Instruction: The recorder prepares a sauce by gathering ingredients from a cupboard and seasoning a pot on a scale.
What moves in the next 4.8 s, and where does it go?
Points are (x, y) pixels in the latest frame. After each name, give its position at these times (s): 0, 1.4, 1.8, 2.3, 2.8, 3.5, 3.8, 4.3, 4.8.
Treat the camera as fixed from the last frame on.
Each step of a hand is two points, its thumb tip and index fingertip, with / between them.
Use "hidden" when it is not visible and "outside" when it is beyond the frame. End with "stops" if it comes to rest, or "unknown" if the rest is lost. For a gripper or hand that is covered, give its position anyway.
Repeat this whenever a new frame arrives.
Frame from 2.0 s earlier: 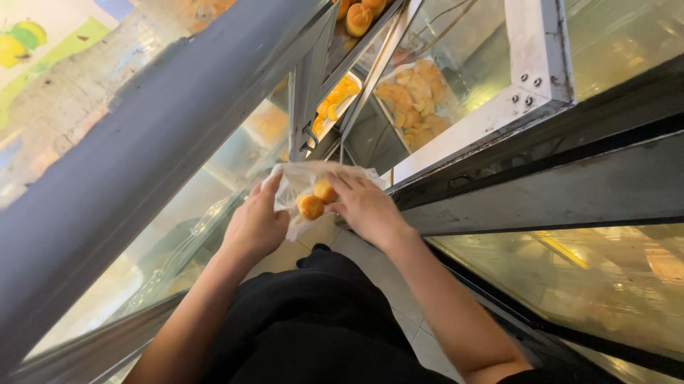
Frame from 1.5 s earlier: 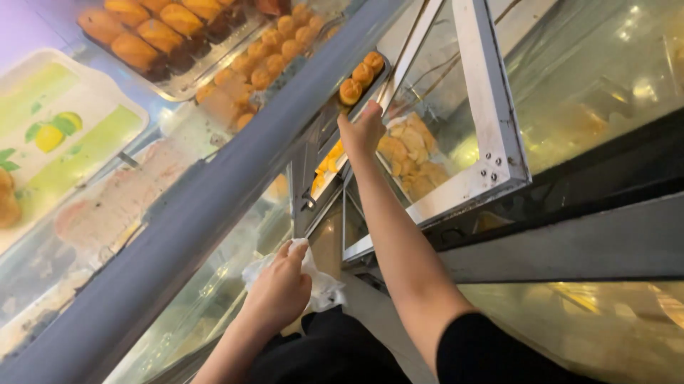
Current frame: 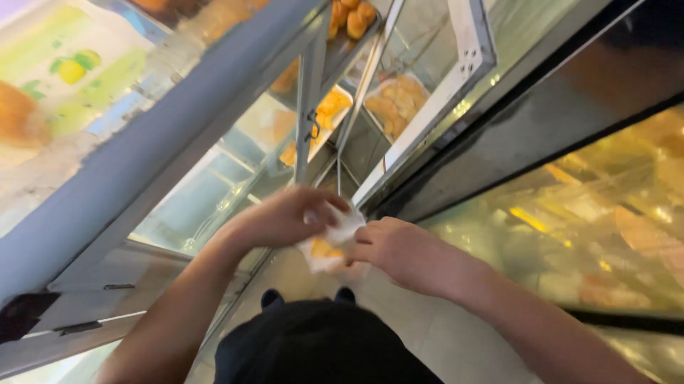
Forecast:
clear plastic bag of pastries: (331, 237) outside outside outside outside stops
metal-framed glass display case door: (417, 96) (393, 67) (374, 69) (366, 70) (355, 66) stops
left hand: (323, 226)/(342, 208) outside (275, 105)/(244, 22) (271, 91)/(245, 14) (273, 90)/(245, 15) unknown
right hand: (366, 264)/(354, 261) (419, 75)/(464, 32) (386, 69)/(396, 28) (334, 64)/outside (298, 74)/(269, 8) (279, 96)/(268, 11) (154, 247)/(90, 213) outside outside

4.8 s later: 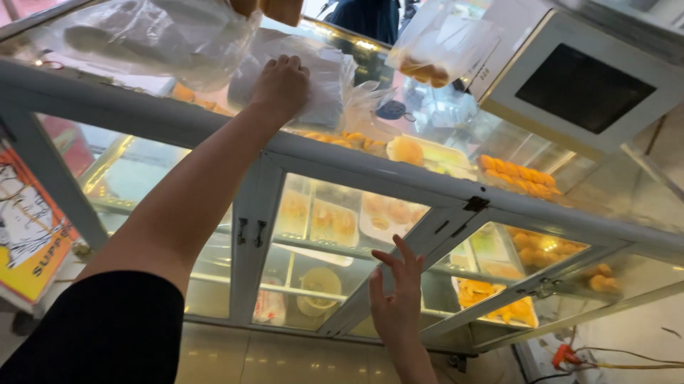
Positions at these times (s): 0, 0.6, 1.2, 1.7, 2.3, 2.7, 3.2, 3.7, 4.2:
small pack of white plastic bags: (294, 83) (303, 87) (293, 76) (298, 76) (291, 75) (302, 83) (290, 77) (288, 69) (302, 68)
large pack of white plastic bags: (150, 41) (150, 41) (150, 41) (150, 41) (150, 41) (161, 26) (150, 34) (132, 29) (132, 29)
left hand: (300, 82)/(298, 76) (313, 93)/(311, 87) (302, 78)/(302, 48) (157, 78)/(167, 44) (260, 64)/(261, 24) (192, 81)/(200, 30) (153, 75)/(184, 61) (246, 122)/(279, 77) (288, 94)/(294, 88)
right hand: (379, 268)/(376, 256) (335, 172)/(335, 160) (309, 85)/(316, 88) (342, 79)/(360, 67) (326, 99)/(352, 93) (344, 104)/(376, 104) (310, 105)/(352, 90) (306, 111)/(346, 98) (374, 112)/(372, 124)

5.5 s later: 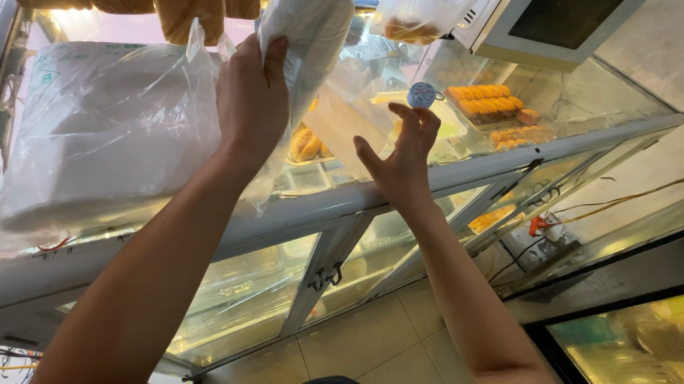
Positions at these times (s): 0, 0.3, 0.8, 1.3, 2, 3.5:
small pack of white plastic bags: (299, 53) (308, 54) (315, 57) (320, 59) (323, 89) hidden
blue banknote: hidden hidden hidden hidden (367, 26) outside
left hand: (279, 33)/(276, 56) (285, 40)/(277, 62) (292, 47)/(287, 61) (299, 52)/(291, 69) (376, 153)/(346, 126) outside
right hand: (358, 142)/(393, 107) (345, 155)/(359, 131) (317, 178)/(319, 147) (311, 168)/(306, 139) (377, 55)/(394, 30) outside

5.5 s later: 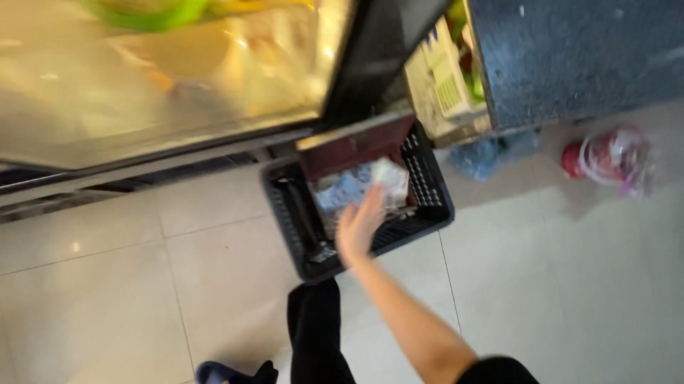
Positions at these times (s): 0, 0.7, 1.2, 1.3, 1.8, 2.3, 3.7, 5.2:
yellowish-brown banknote: (389, 179) outside hidden hidden hidden hidden hidden hidden
right hand: (345, 210)/(368, 191) outside outside unknown

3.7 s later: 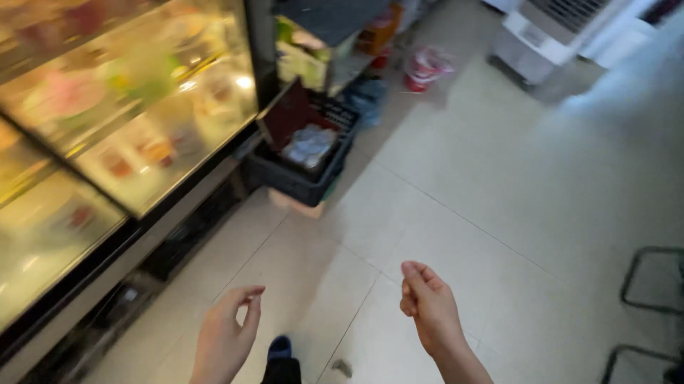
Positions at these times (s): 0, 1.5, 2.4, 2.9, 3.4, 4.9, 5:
left hand: (259, 303)/(261, 291) (639, 81)/(643, 84) outside outside outside outside outside
right hand: (408, 268)/(403, 272) outside/(683, 160) outside outside outside outside outside

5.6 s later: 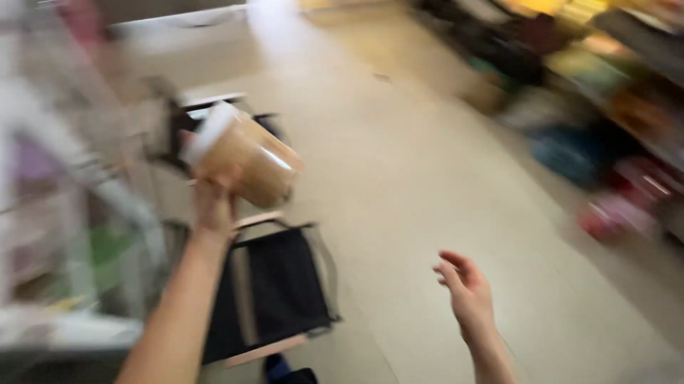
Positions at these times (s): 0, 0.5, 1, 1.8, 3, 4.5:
plastic jar of tan paste with white lid: (246, 157) outside hidden hidden hidden hidden
left hand: (232, 174)/(209, 144) outside unknown
right hand: (449, 266)/(446, 256) outside unknown

